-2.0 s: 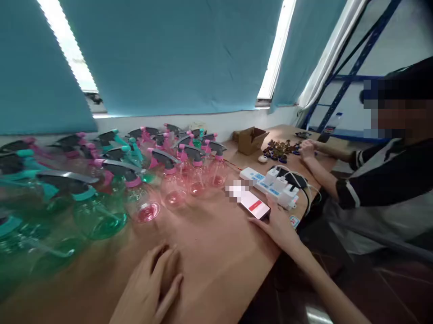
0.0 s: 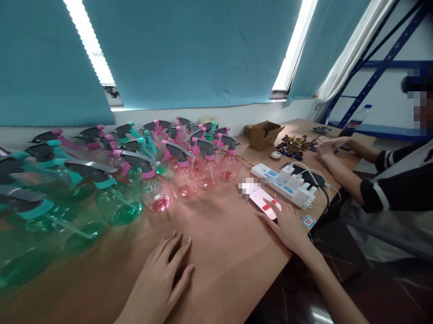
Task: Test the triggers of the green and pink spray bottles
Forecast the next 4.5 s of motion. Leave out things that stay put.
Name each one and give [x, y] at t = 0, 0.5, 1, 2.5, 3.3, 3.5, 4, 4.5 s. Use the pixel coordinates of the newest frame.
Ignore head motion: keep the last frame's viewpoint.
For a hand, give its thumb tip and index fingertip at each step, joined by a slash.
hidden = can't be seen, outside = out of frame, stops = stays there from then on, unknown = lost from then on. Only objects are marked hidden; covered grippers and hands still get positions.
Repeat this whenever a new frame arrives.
left hand: [190, 266]/[191, 241] [162, 298]/[170, 266] outside unknown

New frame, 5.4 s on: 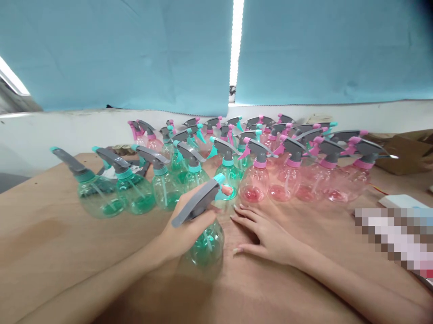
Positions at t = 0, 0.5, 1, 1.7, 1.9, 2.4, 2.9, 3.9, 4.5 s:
left hand: [217, 210]/[229, 193] [215, 211]/[226, 203] [216, 213]/[226, 195] [218, 222]/[227, 185] [215, 221]/[229, 186] [215, 220]/[231, 187] [217, 220]/[226, 188] [221, 223]/[229, 183] [223, 218]/[230, 186]
right hand: [236, 255]/[229, 217] [236, 254]/[230, 218] [235, 253]/[230, 218] [236, 249]/[231, 217] [237, 248]/[231, 217] [238, 248]/[231, 218] [237, 248]/[230, 217] [236, 246]/[229, 217] [237, 245]/[231, 218]

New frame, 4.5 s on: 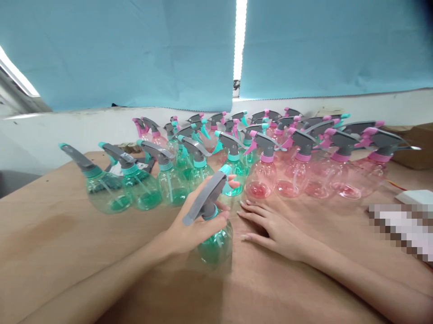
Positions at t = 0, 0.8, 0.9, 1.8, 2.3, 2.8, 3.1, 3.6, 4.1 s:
left hand: [231, 212]/[238, 179] [227, 215]/[237, 185] [225, 216]/[236, 187] [226, 214]/[236, 185] [227, 210]/[234, 178] [227, 211]/[235, 178] [228, 211]/[235, 178] [224, 212]/[231, 199] [228, 210]/[231, 176]

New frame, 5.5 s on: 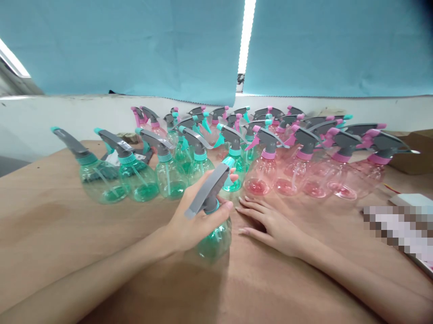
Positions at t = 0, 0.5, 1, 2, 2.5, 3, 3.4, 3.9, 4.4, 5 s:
green spray bottle: [213, 230] [212, 232] [215, 231] [156, 247] [11, 230] [52, 195] [56, 185] stops
green spray bottle: [101, 178] [101, 178] [101, 178] [101, 178] [101, 178] [99, 190] [89, 204] [109, 258] [206, 253] [215, 235]
left hand: [230, 202]/[235, 181] [228, 206]/[229, 195] [232, 205]/[235, 174] [153, 261]/[163, 218] outside/[4, 213] [53, 194]/[46, 184] [25, 198]/[18, 190] [105, 279]/[88, 220] [215, 218]/[229, 193] [234, 204]/[250, 187]
right hand: [242, 233]/[236, 209] [242, 233]/[235, 209] [242, 234]/[234, 209] [163, 271]/[169, 217] [73, 206]/[87, 176] [74, 194]/[99, 171] [54, 212]/[95, 187] [104, 296]/[107, 270] [189, 287]/[208, 231] [248, 257]/[240, 215]

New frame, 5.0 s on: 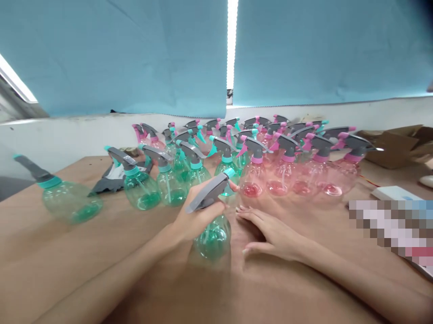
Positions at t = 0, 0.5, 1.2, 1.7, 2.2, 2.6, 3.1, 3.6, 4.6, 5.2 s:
green spray bottle: [212, 233] [215, 233] [218, 234] [217, 235] [218, 235] [218, 234] [219, 235] [220, 236] hidden [218, 237]
left hand: [225, 205]/[239, 190] [226, 210]/[240, 198] [233, 210]/[243, 186] [232, 213]/[241, 183] [234, 213]/[239, 184] [236, 211]/[240, 182] unknown

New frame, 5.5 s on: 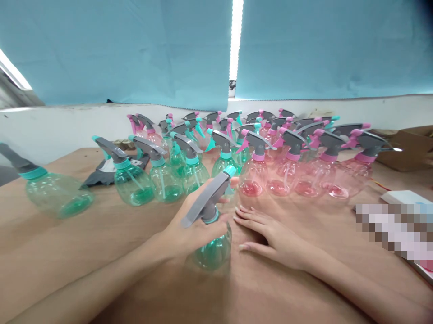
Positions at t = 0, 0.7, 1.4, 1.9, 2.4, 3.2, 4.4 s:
left hand: [231, 213]/[236, 184] [230, 216]/[238, 186] [229, 216]/[237, 183] [224, 218]/[235, 199] unknown

